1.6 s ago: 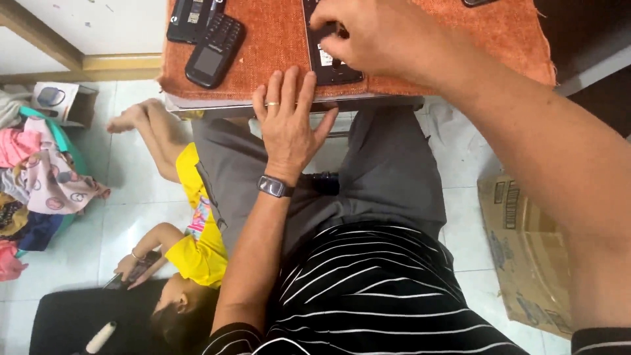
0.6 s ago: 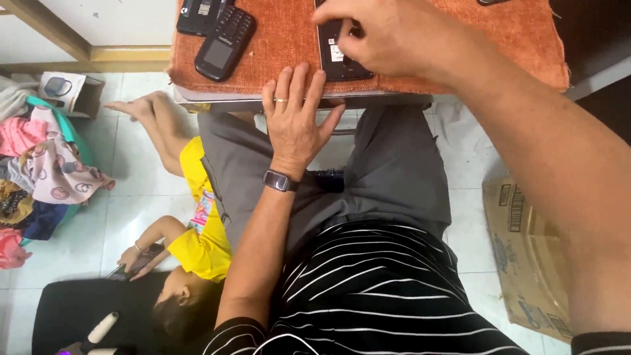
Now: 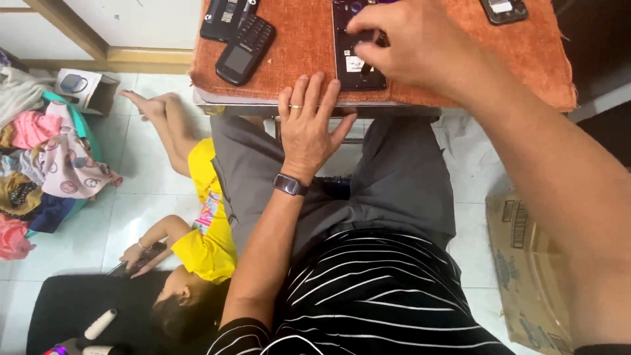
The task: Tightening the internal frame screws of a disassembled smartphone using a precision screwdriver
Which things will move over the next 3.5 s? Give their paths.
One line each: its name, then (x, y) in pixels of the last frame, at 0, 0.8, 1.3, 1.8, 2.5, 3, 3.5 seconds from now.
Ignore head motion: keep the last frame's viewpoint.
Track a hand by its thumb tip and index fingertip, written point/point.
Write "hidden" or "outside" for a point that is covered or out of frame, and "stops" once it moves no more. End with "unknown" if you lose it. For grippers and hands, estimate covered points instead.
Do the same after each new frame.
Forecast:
black precision screwdriver: (380, 40) (373, 44) (374, 39) (383, 36) (386, 39) (389, 38) (392, 37)
left hand: (354, 109)/(336, 82) (354, 110)/(335, 82) (355, 111)/(336, 82) (355, 111)/(338, 83) (344, 112)/(338, 83) (325, 109)/(336, 87) (324, 119)/(340, 81)
right hand: (362, 43)/(349, 26) (363, 49)/(340, 37) (364, 46)/(337, 31) (374, 45)/(344, 25) (369, 42)/(353, 26) (375, 55)/(392, 67) (380, 48)/(368, 40)

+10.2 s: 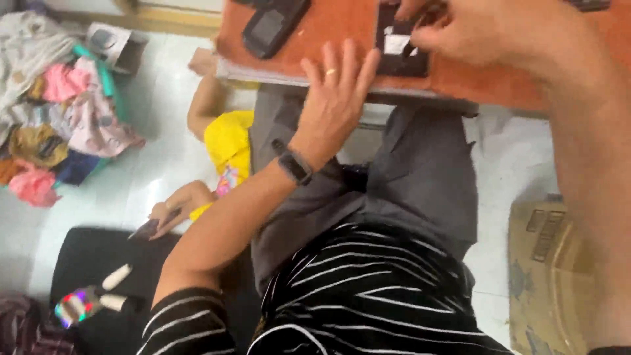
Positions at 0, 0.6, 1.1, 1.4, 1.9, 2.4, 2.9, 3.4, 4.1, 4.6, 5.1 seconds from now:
left hand: (360, 87)/(376, 52) (376, 84)/(377, 45) (379, 53)/(371, 37) (382, 53)/(371, 31) (385, 61)/(372, 33) (376, 58)/(375, 37) (376, 48)/(374, 24) (377, 40)/(373, 30) stops
right hand: (420, 33)/(402, 22) (404, 41)/(353, 53) (395, 15)/(368, 16) (389, 16)/(392, 14) (435, 15)/(373, 31) (411, 16)/(373, 23) (385, 16)/(392, 14) (384, 30)/(401, 20) outside/(385, 14) (401, 16)/(389, 22) (424, 37)/(382, 45)

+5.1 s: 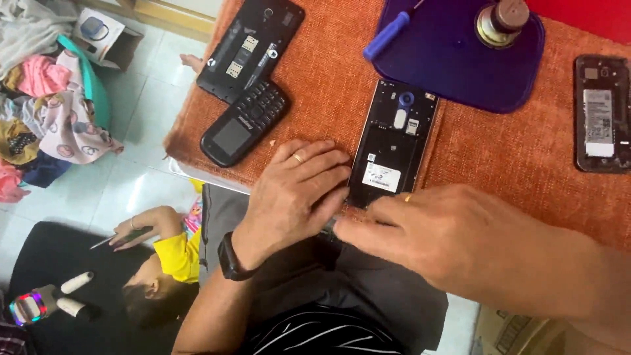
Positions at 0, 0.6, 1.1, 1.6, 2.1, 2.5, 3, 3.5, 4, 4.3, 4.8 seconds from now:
right hand: (397, 226)/(345, 227) (406, 215)/(333, 219) (358, 209)/(357, 207) (390, 213)/(346, 230) (362, 209)/(358, 196) (365, 218)/(348, 205) (404, 206)/(352, 218) (407, 200)/(378, 219) (393, 203)/(370, 219) (392, 218)/(355, 223) (374, 222)/(340, 219)

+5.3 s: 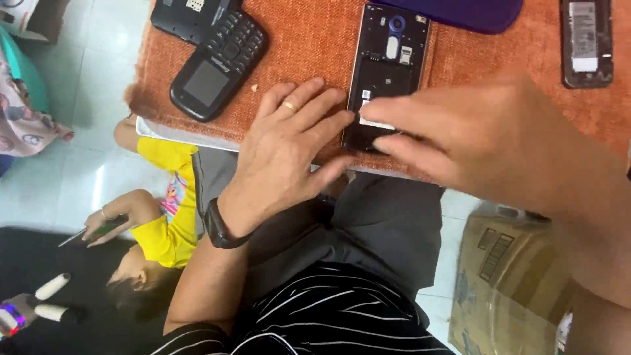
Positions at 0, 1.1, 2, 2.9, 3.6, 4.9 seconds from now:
left hand: (353, 155)/(352, 113) (347, 157)/(346, 114) (348, 131)/(350, 113) (364, 143)/(350, 109) (355, 138)/(345, 109) (362, 147)/(346, 109)
right hand: (384, 137)/(374, 118) (385, 161)/(356, 144) (388, 140)/(400, 152) (376, 140)/(370, 109) (383, 145)/(348, 139) (406, 142)/(352, 163)

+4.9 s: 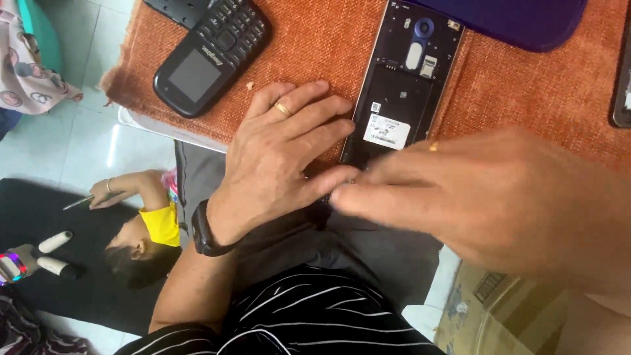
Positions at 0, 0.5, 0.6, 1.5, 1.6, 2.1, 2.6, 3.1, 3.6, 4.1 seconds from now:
black precision screwdriver: hidden hidden hidden hidden hidden hidden (423, 173) (433, 173) (494, 145) (474, 63)
left hand: (361, 172)/(351, 124) (358, 160)/(352, 125) (360, 165)/(351, 125) (361, 161)/(352, 123) (363, 169)/(348, 116) (359, 157)/(349, 126) (357, 167)/(355, 137) (355, 170)/(354, 147) stops
right hand: (410, 180)/(343, 197) (364, 182)/(341, 160) (425, 177)/(331, 186) (370, 175)/(345, 152) (357, 178)/(338, 139) (354, 183)/(348, 152) (365, 183)/(368, 149) (396, 161)/(401, 143) (511, 108)/(514, 81) (499, 15)/outside

